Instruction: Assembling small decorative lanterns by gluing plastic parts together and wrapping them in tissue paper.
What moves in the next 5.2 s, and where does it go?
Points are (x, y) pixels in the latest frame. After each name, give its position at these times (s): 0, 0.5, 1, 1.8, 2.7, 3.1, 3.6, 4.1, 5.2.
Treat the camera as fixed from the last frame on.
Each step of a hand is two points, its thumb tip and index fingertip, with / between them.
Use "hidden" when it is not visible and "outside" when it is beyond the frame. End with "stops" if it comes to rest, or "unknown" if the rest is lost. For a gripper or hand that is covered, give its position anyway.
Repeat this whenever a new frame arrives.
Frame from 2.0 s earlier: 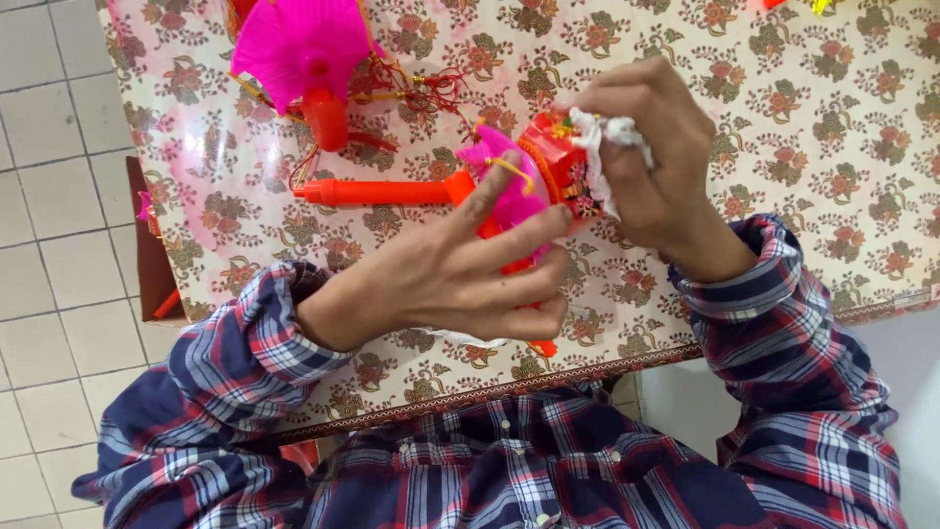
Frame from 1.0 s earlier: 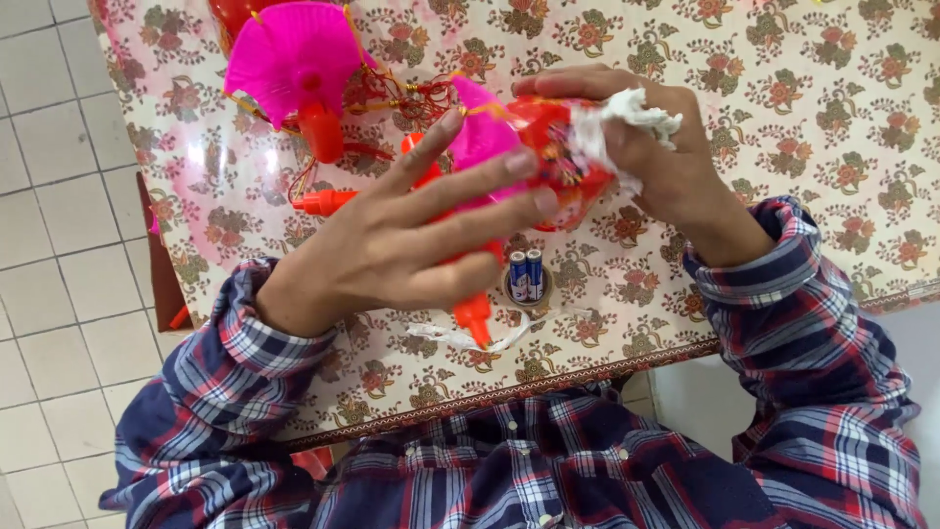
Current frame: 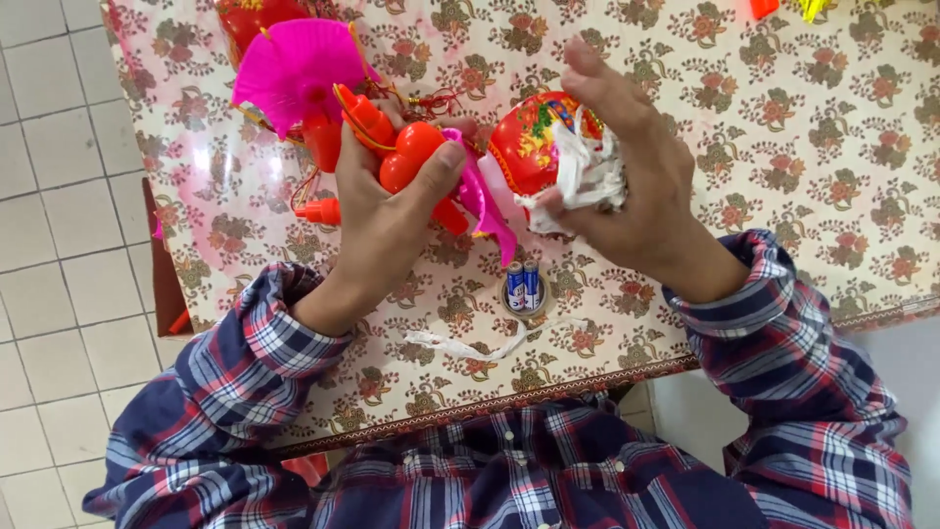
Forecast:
red lantern with pink canopy: (499, 173) (492, 179) (504, 186) (504, 181) (481, 166) (491, 156) (511, 143) (492, 139) (509, 141)
crumpled white cloth: (585, 169) (619, 142) (636, 142) (591, 149) (643, 156) (517, 191) (614, 190) (681, 109) (602, 136)
left hand: (452, 149)/(414, 132) (438, 132)/(435, 131) (447, 139)/(461, 178) (546, 292)/(532, 303) (419, 135)/(380, 122) (423, 136)/(421, 146) (431, 194)/(411, 138) (450, 161)/(401, 145) (462, 172)/(428, 164)
right hand: (539, 184)/(575, 81) (583, 161)/(593, 82) (596, 152)/(601, 80) (573, 163)/(545, 118) (584, 197)/(593, 197) (519, 159)/(514, 167) (573, 176)/(576, 167) (680, 137)/(726, 53) (575, 126)/(592, 124)

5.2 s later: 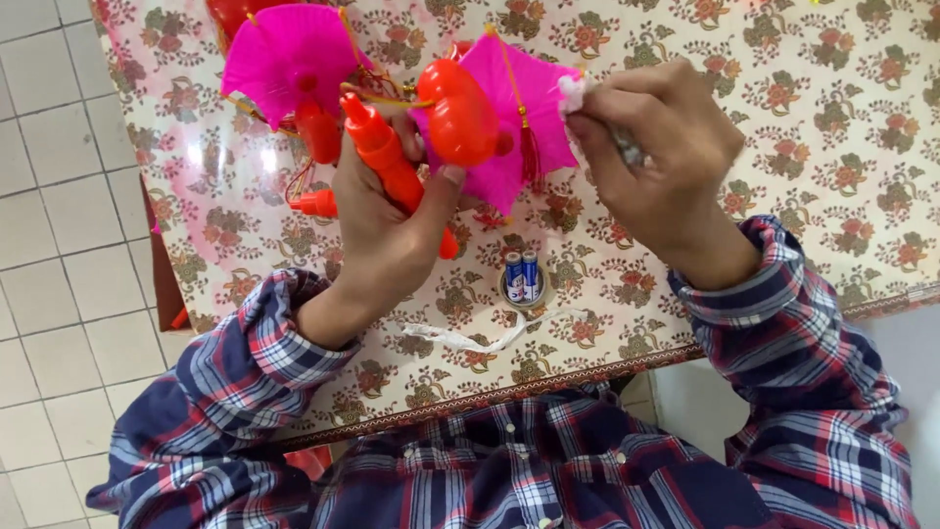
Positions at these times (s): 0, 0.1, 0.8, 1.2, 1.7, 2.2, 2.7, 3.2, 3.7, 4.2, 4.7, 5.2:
red lantern with pink canopy: (507, 126) (505, 125) (515, 136) (508, 168) (508, 148) (503, 160) (499, 162) (492, 175) (501, 172) (511, 167) (489, 117) (503, 145)
crumpled white cloth: (602, 121) (593, 112) (607, 141) (649, 134) (584, 166) (588, 163) (635, 113) (554, 155) (570, 160) (602, 126) (570, 116) (587, 113)
torn white cloth strip: hidden hidden hidden hidden hidden hidden hidden hidden (558, 273) (564, 269) (569, 257) (569, 257)
left hand: (458, 159)/(423, 151) (458, 156)/(420, 163) (469, 166)/(440, 151) (471, 168)/(428, 140) (462, 173)/(419, 155) (459, 169)/(417, 160) (463, 161)/(418, 149) (470, 174)/(431, 175) (481, 192)/(456, 177) (479, 183)/(462, 157) (456, 158)/(423, 119) (478, 173)/(443, 157)
right hand: (574, 111)/(592, 108) (598, 123)/(622, 108) (579, 120)/(579, 83) (617, 111)/(630, 107) (556, 160)/(589, 137) (546, 183)/(555, 150) (631, 104)/(648, 71) (554, 175)/(553, 140) (541, 188)/(551, 159) (592, 119)/(590, 118) (536, 150)/(600, 67) (565, 134)/(571, 137)

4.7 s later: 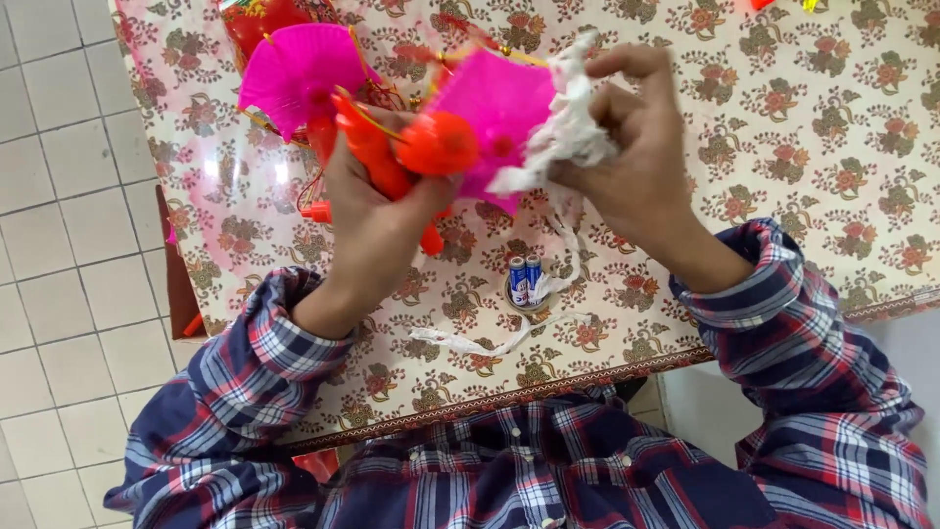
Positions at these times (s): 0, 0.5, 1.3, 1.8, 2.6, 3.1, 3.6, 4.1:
red lantern with pink canopy: (488, 126) (500, 153) (503, 133) (483, 108) (505, 109) (497, 131) (502, 124) (514, 125)
crumpled white cloth: (566, 125) (582, 121) (587, 124) (691, 75) (610, 131) (623, 124) (615, 139) (613, 136)
left hand: (456, 166)/(424, 129) (477, 180)/(443, 165) (485, 184)/(461, 163) (459, 156)/(425, 165) (470, 183)/(442, 207) (463, 154)/(417, 144) (471, 174)/(442, 179) (479, 177)/(449, 167)
right hand: (533, 157)/(593, 77) (561, 142)/(568, 144) (538, 162)/(555, 144) (652, 75)/(699, 35) (540, 163)/(579, 125) (572, 145)/(566, 149) (533, 157)/(589, 96) (540, 160)/(574, 111)

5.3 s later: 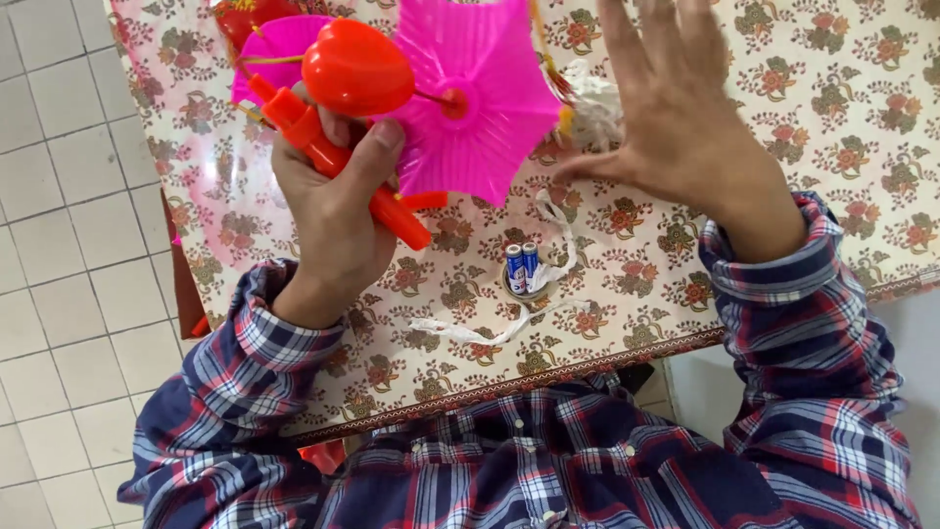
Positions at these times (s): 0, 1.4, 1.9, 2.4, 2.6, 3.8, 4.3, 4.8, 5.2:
red lantern with pink canopy: (458, 97) hidden hidden outside stops
red lantern with pink canopy: (276, 47) (276, 47) (276, 47) (276, 47) (276, 47) hidden outside outside outside
orange lantern handle tube: (423, 201) (423, 201) (423, 201) (423, 201) (423, 201) hidden (445, 80) (418, 56) (438, 74)

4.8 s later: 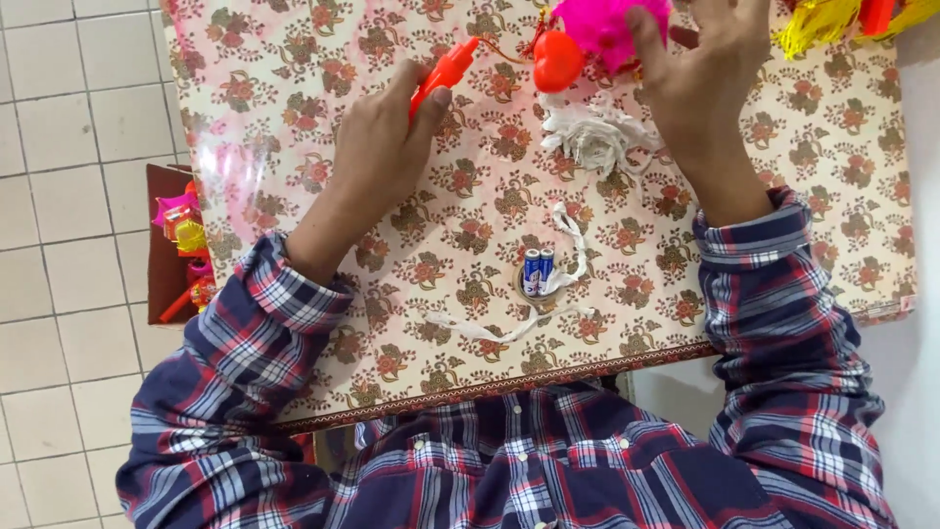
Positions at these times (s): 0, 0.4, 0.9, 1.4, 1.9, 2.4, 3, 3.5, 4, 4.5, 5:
orange lantern handle tube: (438, 82) (453, 93) (507, 160) (524, 156) (510, 148) (512, 159) (515, 155) (518, 148) (517, 155) (507, 157) (498, 146)
crumpled white cloth: (595, 138) (570, 137) (574, 217) stops
left hand: (441, 93)/(432, 92) (477, 126)/(447, 103) (514, 196)/(502, 158) (527, 183)/(508, 159) (518, 164)/(502, 146) (526, 200)/(499, 161) (526, 185)/(501, 158) (524, 177)/(502, 152) (521, 190)/(501, 163) (517, 195)/(502, 154) (505, 179)/(496, 149)
right hand: (624, 8)/outside (556, 151)/(572, 121) (547, 175)/(552, 145) (532, 182)/(549, 160) (536, 179)/(552, 156) (534, 177)/(547, 153) (530, 174)/(542, 158) (532, 169)/(545, 153) (534, 173)/(541, 152) (535, 164)/(550, 133) (534, 204)/(531, 172)

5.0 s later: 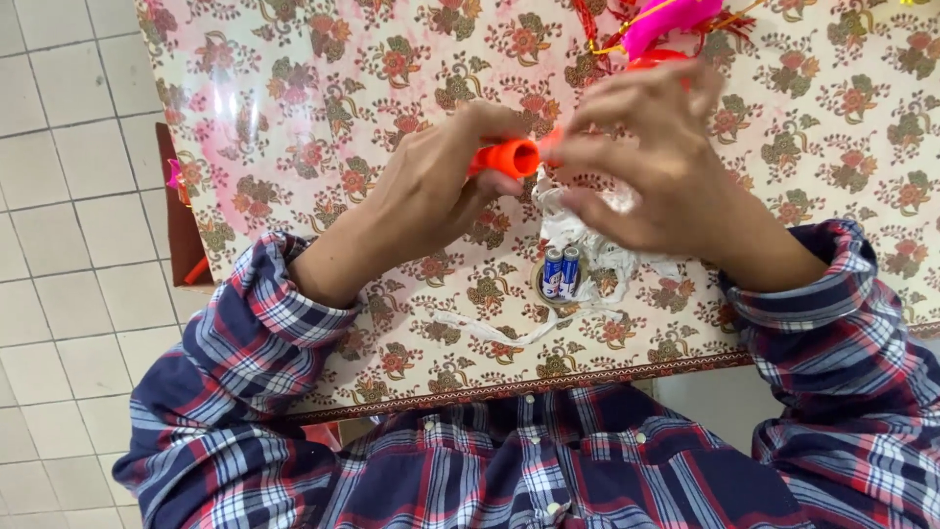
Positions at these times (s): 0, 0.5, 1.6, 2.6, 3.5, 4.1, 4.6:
orange lantern handle tube: (504, 159) (511, 170) (516, 172) (518, 165) (519, 186) (531, 186) (478, 157)
crumpled white cloth: (590, 235) (590, 235) (597, 181) (598, 181) (589, 66) stops
blue AA battery: (570, 273) (565, 264) (609, 145) hidden hidden hidden hidden
blue AA battery: (552, 273) (552, 273) (552, 273) (552, 273) (556, 258) (587, 184) hidden
left hand: (517, 183)/(510, 140) (527, 205)/(514, 142) (539, 198)/(516, 149) (535, 192)/(518, 142) (542, 220)/(523, 180) (554, 218)/(542, 181) (500, 156)/(478, 171)
right hand: (555, 200)/(553, 163) (567, 291)/(560, 246) (623, 135)/(624, 106) (618, 151)/(621, 128) (561, 267)/(563, 238) (586, 207)/(604, 164) (599, 137)/(572, 109)

